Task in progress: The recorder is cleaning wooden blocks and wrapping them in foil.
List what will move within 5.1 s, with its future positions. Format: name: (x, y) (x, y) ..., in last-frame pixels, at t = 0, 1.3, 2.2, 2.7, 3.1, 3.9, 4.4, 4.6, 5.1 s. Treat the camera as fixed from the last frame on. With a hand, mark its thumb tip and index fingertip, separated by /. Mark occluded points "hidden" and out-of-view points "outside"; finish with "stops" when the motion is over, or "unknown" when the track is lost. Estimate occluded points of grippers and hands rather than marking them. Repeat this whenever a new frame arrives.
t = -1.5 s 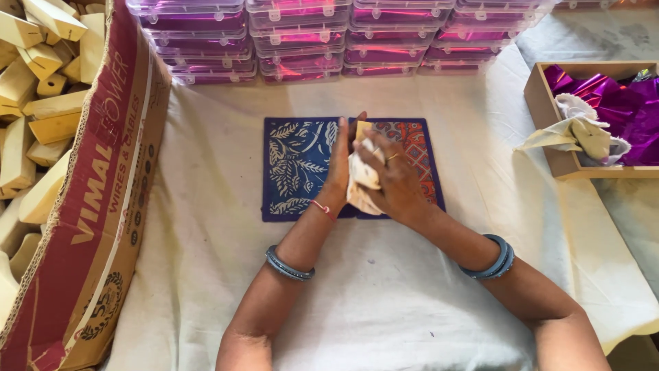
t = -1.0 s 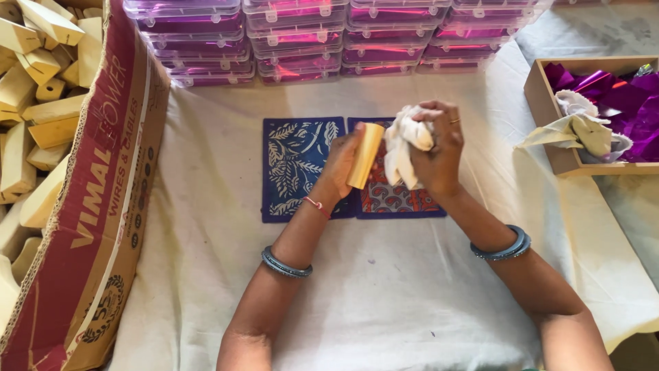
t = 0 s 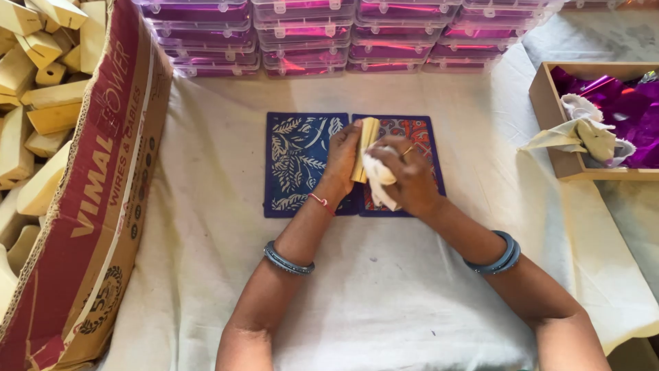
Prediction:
slotted wooden block: (364, 150) (367, 160) (284, 133) (261, 152) stops
white cleaning rag: (380, 175) (385, 160) (413, 142) (409, 145) (409, 143) (411, 145) (413, 143) (411, 141) (409, 137)
left hand: (361, 121)/(374, 130) (371, 124)/(377, 116) (292, 131)/(281, 121) (257, 88)/(231, 62) (53, 51)/(14, 47) outside (38, 96)/(5, 72) outside (218, 72)/(221, 73)
right hand: (381, 170)/(375, 148) (378, 148)/(386, 128) (411, 137)/(417, 111) (401, 170)/(404, 124) (415, 152)/(405, 125) (412, 153)/(407, 125) (417, 149)/(411, 121) (411, 148)/(407, 120) (405, 144)/(407, 121)

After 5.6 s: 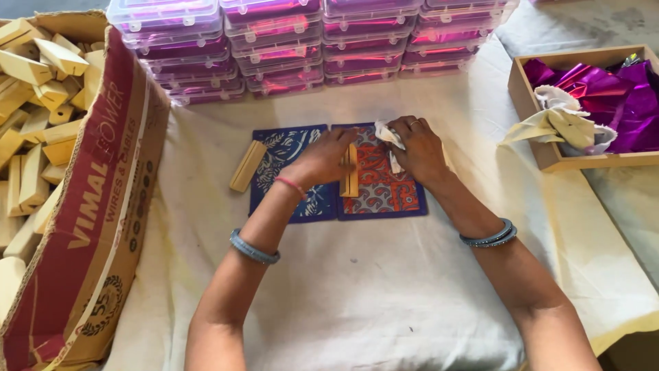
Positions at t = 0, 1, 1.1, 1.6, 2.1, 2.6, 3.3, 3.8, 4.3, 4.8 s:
slotted wooden block: (349, 170) (352, 170) (352, 170) (350, 162) (350, 155) (349, 155) (345, 155) (353, 148) (339, 136) (349, 147)
white cleaning rag: (390, 142) (367, 159) (365, 157) (371, 190) (372, 148) (366, 161) (357, 166) (383, 146) (341, 191) (381, 139)
left hand: (353, 167)/(355, 131) (355, 199)/(339, 125) (356, 200)/(340, 126) (355, 199)/(340, 126) (360, 190)/(340, 121) (350, 178)/(331, 117) (357, 172)/(330, 118) (338, 141)/(362, 155) (326, 137)/(337, 124) (336, 142)/(354, 148)
right hand: (390, 145)/(390, 126) (366, 164)/(355, 147) (368, 159)/(354, 141) (378, 190)/(355, 181) (366, 148)/(359, 130) (361, 164)/(348, 147) (344, 171)/(343, 147) (368, 138)/(367, 120) (343, 193)/(328, 169) (379, 132)/(374, 114)

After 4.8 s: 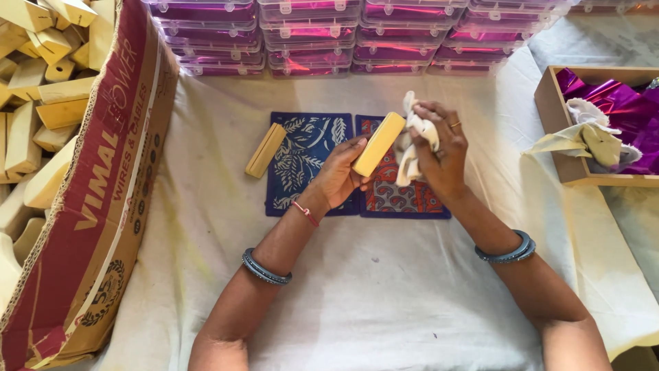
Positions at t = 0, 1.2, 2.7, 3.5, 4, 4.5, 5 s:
slotted wooden block: (378, 144) (358, 157) (359, 160) (363, 160) (366, 164) (355, 153) (350, 152)
white cleaning rag: (415, 140) (373, 178) (386, 164) (398, 150) (401, 159) (359, 199) (386, 171)
left hand: (365, 137)/(381, 146) (356, 132)/(369, 139) (356, 135)/(370, 146) (363, 139)/(375, 154) (374, 144)/(384, 156) (342, 128)/(362, 139) (343, 133)/(344, 124)
right hand: (413, 132)/(412, 113) (372, 184)/(362, 153) (385, 156)/(386, 126) (393, 152)/(391, 129) (394, 152)/(395, 136) (363, 219)/(339, 199) (378, 184)/(374, 168)

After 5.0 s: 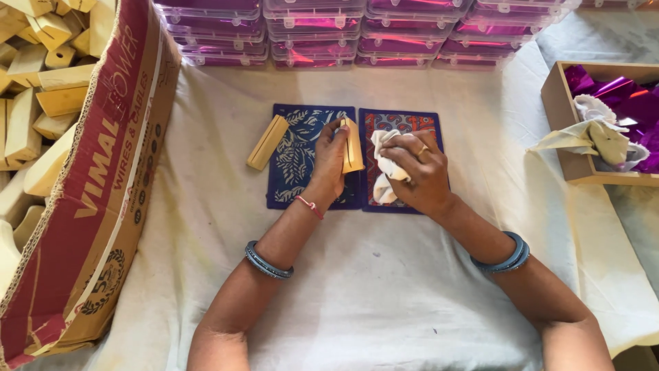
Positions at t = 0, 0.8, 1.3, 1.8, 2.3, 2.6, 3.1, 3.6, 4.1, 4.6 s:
slotted wooden block: (352, 145) (356, 142) (368, 158) (373, 167) (366, 149) (367, 164) (361, 144) (376, 173) (367, 168) (339, 146)
white cleaning rag: (389, 165) (368, 183) (397, 156) (397, 162) (368, 184) (386, 161) (366, 190) (400, 161) (387, 164) (363, 196)
left hand: (346, 126)/(347, 117) (346, 125)/(357, 121) (372, 133)/(384, 141) (382, 143)/(390, 143) (363, 129)/(373, 134) (368, 131)/(383, 133) (350, 124)/(364, 130) (388, 145)/(393, 133) (369, 134)/(381, 130) (320, 121)/(334, 123)
right hand: (381, 177)/(377, 161) (375, 188)/(361, 166) (393, 146)/(392, 126) (394, 146)/(398, 136) (366, 192)/(357, 169) (383, 163)/(381, 139) (369, 195)/(353, 173) (393, 146)/(393, 135) (382, 159)/(383, 138) (363, 201)/(352, 174)

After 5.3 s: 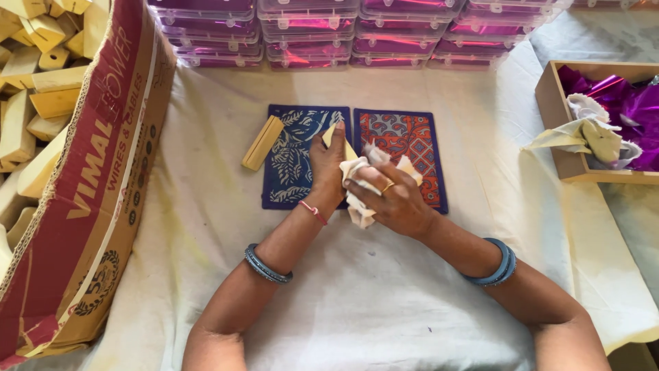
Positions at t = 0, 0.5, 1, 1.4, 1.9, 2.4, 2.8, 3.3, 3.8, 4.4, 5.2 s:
slotted wooden block: (342, 147) (347, 153) (365, 169) (350, 143) (345, 147) (349, 149) (367, 157) (366, 150) (372, 166) (358, 149) (365, 170)
white cleaning rag: (364, 188) (381, 170) (378, 167) (361, 180) (383, 160) (400, 143) (374, 171) (366, 183) (394, 155) (371, 176) (382, 158)
left hand: (340, 123)/(340, 128) (347, 124)/(351, 128) (350, 126)/(380, 133) (325, 119)/(360, 128) (342, 122)/(351, 125) (333, 119)/(352, 129) (337, 123)/(374, 123) (338, 123)/(372, 123) (374, 134)/(388, 152) (347, 122)/(364, 136) (351, 128)/(379, 142)
right hand: (363, 204)/(347, 184) (382, 172)/(379, 154) (377, 168)/(369, 136) (353, 193)/(348, 158) (381, 172)/(378, 137) (396, 153)/(391, 132) (375, 183)/(363, 165) (369, 191)/(358, 175) (387, 152)/(390, 134) (362, 184)/(363, 162) (373, 171)/(373, 146)

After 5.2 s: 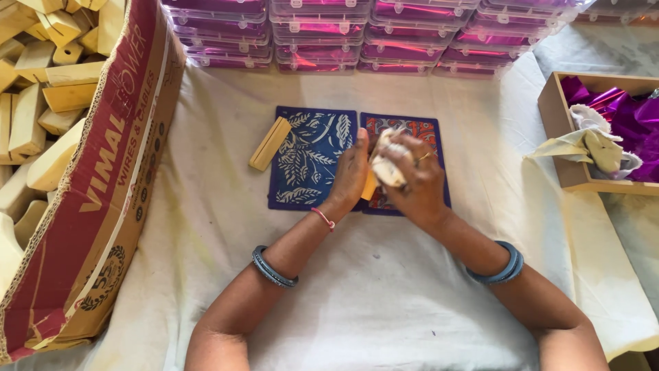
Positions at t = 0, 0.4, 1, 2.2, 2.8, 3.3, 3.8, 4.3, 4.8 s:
slotted wooden block: (371, 173) (381, 175) (358, 152) (386, 181) (358, 150) (377, 172) (385, 185) (360, 163) (369, 172)
white cleaning rag: (388, 162) (413, 167) (372, 192) (412, 169) (369, 192) (399, 166) (411, 166) (377, 174) (386, 169)
left hand: (358, 132)/(384, 146) (413, 174)/(398, 167) (348, 124)/(357, 140) (402, 153)/(401, 140) (340, 127)/(351, 117) (377, 137)/(389, 138) (402, 161)/(405, 151) (360, 126)/(370, 120) (359, 129)/(388, 134)
right hand: (379, 175)/(380, 150) (401, 148)/(398, 142) (361, 190)/(365, 165) (408, 144)/(405, 138) (363, 197)/(362, 172) (391, 165)/(394, 140) (399, 151)/(399, 141) (371, 183)/(368, 150) (378, 178)/(375, 146)

